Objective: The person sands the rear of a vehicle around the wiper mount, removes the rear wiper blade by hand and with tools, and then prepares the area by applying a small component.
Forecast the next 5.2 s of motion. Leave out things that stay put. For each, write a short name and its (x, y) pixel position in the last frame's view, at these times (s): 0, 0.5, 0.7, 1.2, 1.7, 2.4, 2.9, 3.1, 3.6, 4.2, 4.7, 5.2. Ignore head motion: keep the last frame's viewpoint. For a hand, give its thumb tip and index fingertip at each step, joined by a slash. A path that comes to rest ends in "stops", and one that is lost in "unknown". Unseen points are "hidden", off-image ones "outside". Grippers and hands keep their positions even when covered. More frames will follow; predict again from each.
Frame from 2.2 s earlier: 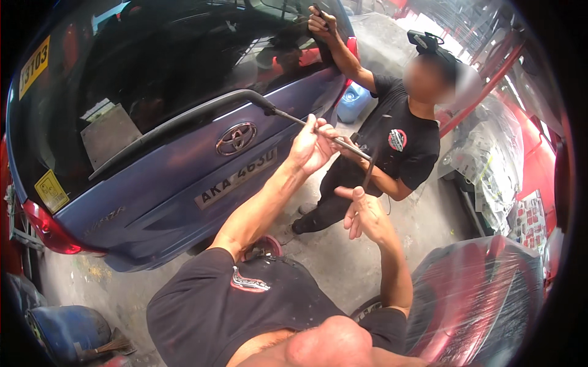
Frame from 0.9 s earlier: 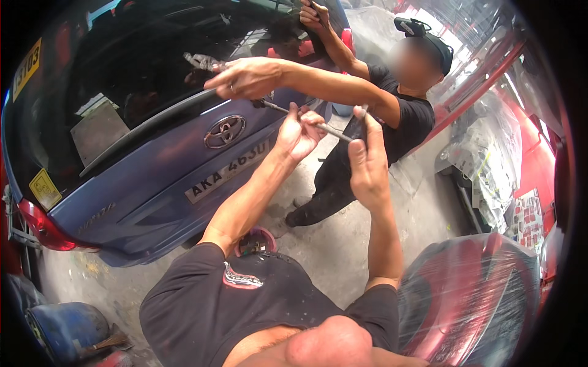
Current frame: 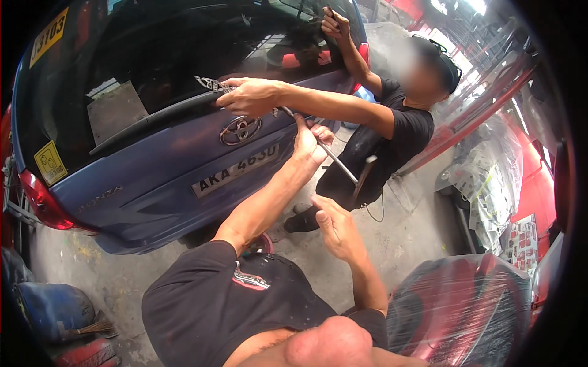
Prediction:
T-handle socket wrench: (329, 152) (329, 150) (332, 155) (335, 143) (330, 137) (340, 158) (342, 186) (342, 202) (349, 225) (350, 228) (289, 234) (269, 245)
small metal nut: hidden hidden hidden hidden hidden hidden hidden (332, 170) (340, 214) hidden hidden hidden
left hand: (292, 114)/(310, 124) (287, 118)/(308, 116) (276, 110)/(288, 107) (284, 113)/(290, 113) (290, 114)/(294, 115) (282, 109)/(287, 111) (298, 131)/(313, 130) (328, 170)/(336, 156) (339, 210)/(348, 191) (302, 220)/(307, 223) (217, 186)/(220, 192) (147, 165)/(154, 169)
right hand: (322, 214)/(317, 196) (360, 171)/(347, 165) (367, 173)/(352, 167) (370, 156)/(353, 153) (370, 151)/(353, 148) (369, 202)/(368, 185) (362, 230)/(359, 220) (354, 239)/(351, 229) (357, 239)/(354, 235) (383, 235)/(388, 233) (320, 228)/(322, 232) (280, 240)/(281, 241)

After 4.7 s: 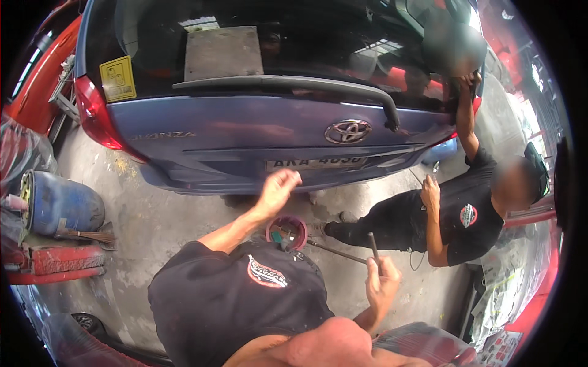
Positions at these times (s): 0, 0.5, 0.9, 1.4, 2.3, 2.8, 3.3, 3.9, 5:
T-handle socket wrench: (344, 254) (319, 254) (318, 224) (151, 93) (153, 108) (147, 141) (225, 204) (261, 233) (262, 229)
black wiper arm with blade: (296, 83) (296, 83) (296, 83) (295, 75) (310, 79) (314, 87) (342, 169) (332, 133) (336, 124)
left hand: (298, 175)/(298, 182) (239, 125)/(245, 132) (312, 234)/(310, 231) (186, 71)/(182, 76) (148, 72)/(170, 81) (137, 110)/(166, 115) (221, 181)/(238, 198) (269, 211)/(273, 228) (270, 211)/(268, 229)
right hand: (374, 263)/(374, 267) (332, 254)/(331, 255) (328, 218)/(321, 223) (265, 84)/(270, 75) (274, 87)/(284, 77) (296, 98)/(297, 89) (352, 197)/(373, 188) (351, 149)/(360, 146) (336, 140)/(342, 135)

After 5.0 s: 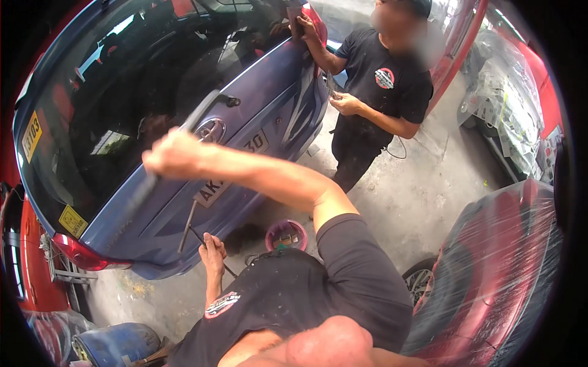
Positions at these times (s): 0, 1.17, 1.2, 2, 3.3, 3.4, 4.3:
T-handle socket wrench: (210, 250) (285, 197) (287, 198) (286, 185) (266, 225) (265, 227) (246, 265)
black wiper arm with blade: (170, 151) (331, 163) (328, 171) (370, 154) (435, 170) (436, 168) (356, 151)
left hand: (204, 234)/(217, 246) (297, 168)/(317, 181) (299, 167)/(319, 180) (296, 177)/(308, 185) (281, 209)/(290, 220) (277, 212)/(287, 222) (253, 262)/(249, 266)
right hand: (159, 164)/(157, 159) (316, 179)/(317, 179) (314, 184)/(314, 182) (351, 156)/(350, 159) (445, 163)/(442, 168) (445, 162)/(443, 171) (316, 170)/(315, 166)

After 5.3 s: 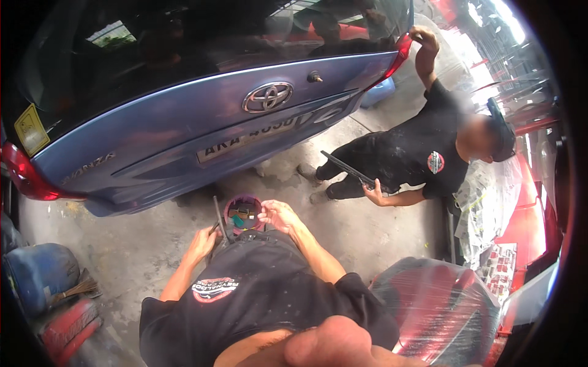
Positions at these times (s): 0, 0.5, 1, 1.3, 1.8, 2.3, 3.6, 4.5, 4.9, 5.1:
T-handle socket wrench: (211, 231) (258, 201) (293, 184) (314, 191) (319, 182) (321, 181) (311, 180) (307, 178) (305, 176) (300, 177)
black rubber grommet: (313, 77) (313, 77) (313, 77) (313, 77) (313, 77) (313, 77) (297, 73) (294, 73) stops
left hand: (215, 232)/(217, 234) (261, 194)/(261, 202) (297, 169)/(300, 172) (309, 188)/(294, 166) (302, 56)/(286, 41) (303, 46)/(293, 25) (283, 74)/(278, 66) (276, 80)/(281, 64) (275, 76)/(277, 65) (278, 73)/(275, 66)
right hand: (267, 203)/(263, 204) (281, 193)/(277, 197) (298, 196)/(300, 199) (313, 192)/(315, 200) (319, 183)/(325, 189) (321, 182)/(323, 188) (315, 183)/(318, 189) (311, 179)/(307, 188) (309, 179)/(307, 187) (304, 179)/(301, 187)

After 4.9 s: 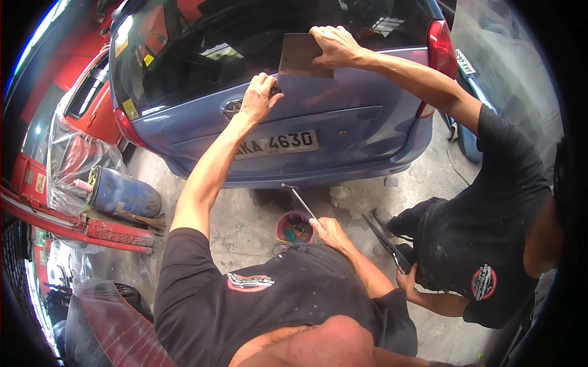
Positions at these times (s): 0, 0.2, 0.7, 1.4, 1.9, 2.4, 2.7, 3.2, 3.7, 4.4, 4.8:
T-handle socket wrench: (314, 217) (312, 216) (317, 212) (307, 218) (314, 214) (320, 213) (320, 219) (323, 211) (317, 210) (319, 208) (328, 215)
black rubber grommet: (275, 91) (275, 92) hidden hidden hidden hidden hidden hidden hidden (268, 119) (345, 155)
left hand: (280, 96)/(275, 85) (284, 93)/(275, 86) (279, 98)/(284, 86) (278, 99)/(285, 86) (280, 96)/(281, 88) (274, 97)/(279, 88) (267, 93)/(273, 82) (266, 93)/(273, 82) (271, 92)/(270, 81) (277, 123)/(271, 117) (345, 163)/(345, 147)
right hand: (312, 220)/(316, 230) (312, 220)/(313, 228) (315, 215)/(322, 226) (305, 221)/(306, 228) (313, 217)/(314, 227) (316, 216)/(315, 227) (316, 219)/(320, 231) (321, 214)/(328, 230) (316, 214)/(324, 229) (317, 211)/(325, 226) (323, 213)/(330, 228)

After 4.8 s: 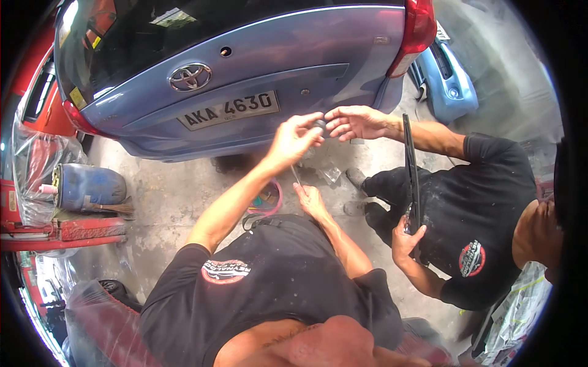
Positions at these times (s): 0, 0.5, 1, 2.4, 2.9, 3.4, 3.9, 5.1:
T-handle socket wrench: (300, 184) (286, 187) (259, 222) (210, 214) stops
small metal nut: hidden hidden hidden (227, 51) (232, 52) (233, 52) (243, 49) (240, 50)
black rubber grommet: (321, 124) (366, 140) hidden hidden hidden hidden hidden hidden
left hand: (320, 132)/(319, 114) (330, 147)/(327, 131) (245, 217)/(241, 224) (205, 217)/(208, 227) stops
right hand: (295, 184)/(303, 198) (288, 195)/(302, 207) (276, 186)/(278, 196) (233, 56)/(233, 47) (235, 56)/(235, 50) (235, 54)/(238, 50) (240, 48)/(253, 54) (237, 55)/(249, 54)

